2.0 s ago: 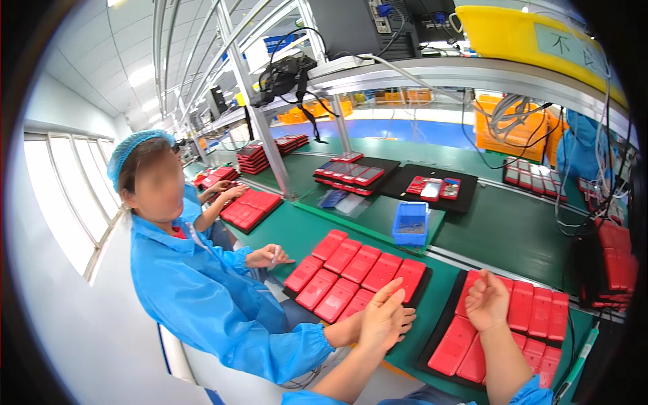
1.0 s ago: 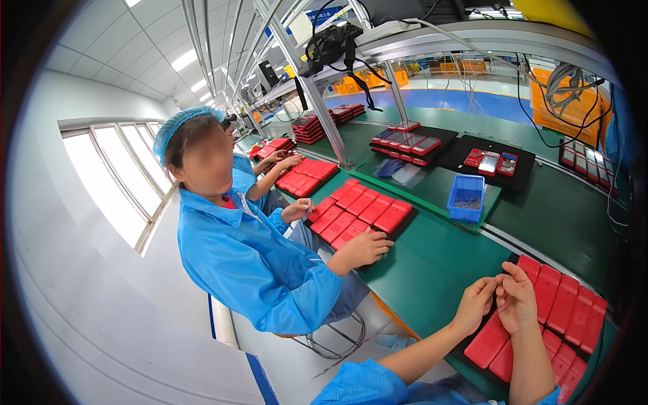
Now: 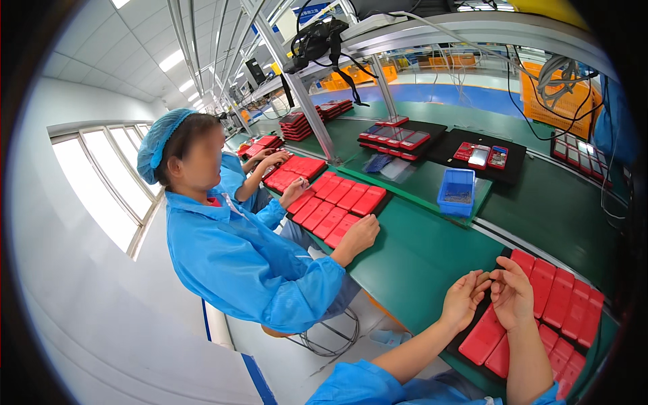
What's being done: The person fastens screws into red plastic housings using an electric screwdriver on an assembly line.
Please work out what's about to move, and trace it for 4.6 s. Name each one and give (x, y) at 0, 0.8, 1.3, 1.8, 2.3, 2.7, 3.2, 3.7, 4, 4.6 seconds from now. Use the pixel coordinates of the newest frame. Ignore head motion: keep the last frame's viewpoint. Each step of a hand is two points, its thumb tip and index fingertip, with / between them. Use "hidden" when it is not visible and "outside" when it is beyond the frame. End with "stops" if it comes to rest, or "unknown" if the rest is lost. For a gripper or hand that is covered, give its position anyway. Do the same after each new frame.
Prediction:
green electric screwdriver: hidden hidden hidden hidden hidden hidden (622, 253) (611, 250) (604, 243) (585, 235)
left hand: (471, 272)/(481, 271) (456, 258)/(465, 267) (463, 266)/(469, 269) (474, 259)/(477, 271) (529, 304)/(527, 306) (528, 326)/(523, 319) (526, 325)/(524, 318) (521, 323)/(518, 318) (519, 321)/(515, 317) (463, 286)/(466, 282)

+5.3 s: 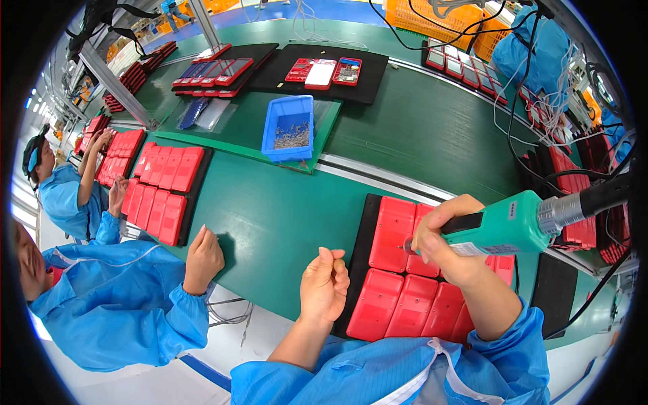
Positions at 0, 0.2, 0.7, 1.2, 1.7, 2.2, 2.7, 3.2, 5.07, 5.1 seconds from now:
green electric screwdriver: (488, 229) (487, 227) (480, 225) (471, 218) (559, 281) (563, 296) (557, 266) (525, 249) (580, 330) (579, 330)
left hand: (323, 250)/(339, 253) (333, 250)/(345, 249) (337, 251)/(350, 253) (356, 254)/(364, 260) (389, 253)/(397, 267) (399, 258)/(406, 275) (359, 264)/(371, 258) (317, 270)/(324, 251) (436, 264)/(445, 283) (437, 265)/(446, 284)
right hand: (418, 237)/(435, 220) (417, 237)/(434, 219) (411, 230)/(427, 218) (408, 227)/(424, 224) (509, 277)/(529, 257) (507, 297)/(540, 279) (502, 260)/(521, 248) (470, 248)/(489, 236) (545, 327)/(571, 317) (544, 326)/(570, 317)

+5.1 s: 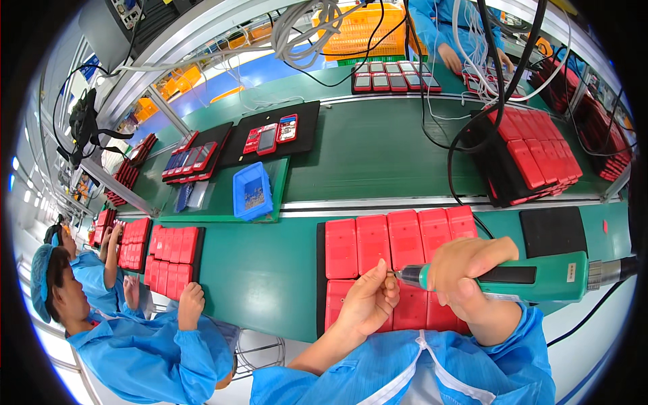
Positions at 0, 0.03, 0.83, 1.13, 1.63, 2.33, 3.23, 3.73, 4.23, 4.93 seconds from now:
green electric screwdriver: (511, 277) (512, 278) (484, 232) (478, 228) (467, 216) (487, 215) (523, 259) (534, 239) (512, 226) (508, 222)
left hand: (376, 262)/(387, 275) (377, 262)/(388, 276) (373, 274)/(379, 260) (369, 272)/(376, 260) (366, 273)/(379, 274) (380, 272)/(388, 276) (396, 268)/(404, 281) (416, 284)/(418, 270) (433, 311)/(429, 278) (439, 319)/(439, 277)
right hand: (454, 286)/(477, 267) (453, 286)/(477, 267) (430, 235)/(443, 225) (425, 233)/(437, 221) (415, 224)/(428, 218) (432, 223)/(442, 205) (468, 271)/(488, 249) (478, 240)/(496, 225) (463, 227)/(475, 218) (461, 225)/(471, 216)

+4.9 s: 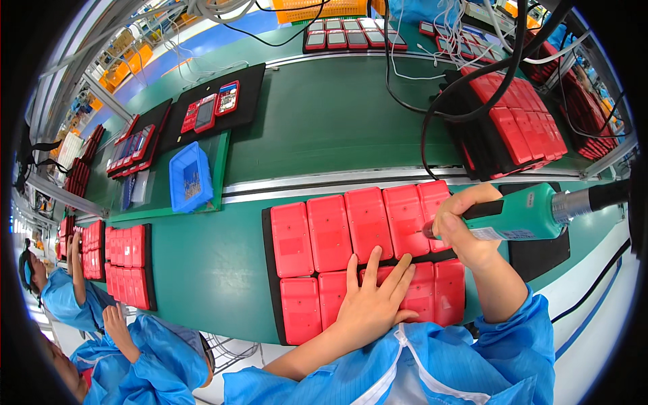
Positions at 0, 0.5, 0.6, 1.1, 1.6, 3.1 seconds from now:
green electric screwdriver: (504, 218) (503, 209) (506, 206) (474, 215) (469, 214) (546, 228)
left hand: (414, 313)/(412, 268) (419, 314)/(415, 268) (420, 313)/(416, 268) (420, 310)/(415, 268) (420, 311)/(416, 268) (216, 195)/(209, 183)
right hand: (441, 216)/(456, 206) (442, 210)/(456, 205) (446, 209)/(458, 200) (405, 223)/(416, 211) (399, 226)/(410, 212) (523, 235)/(531, 211)

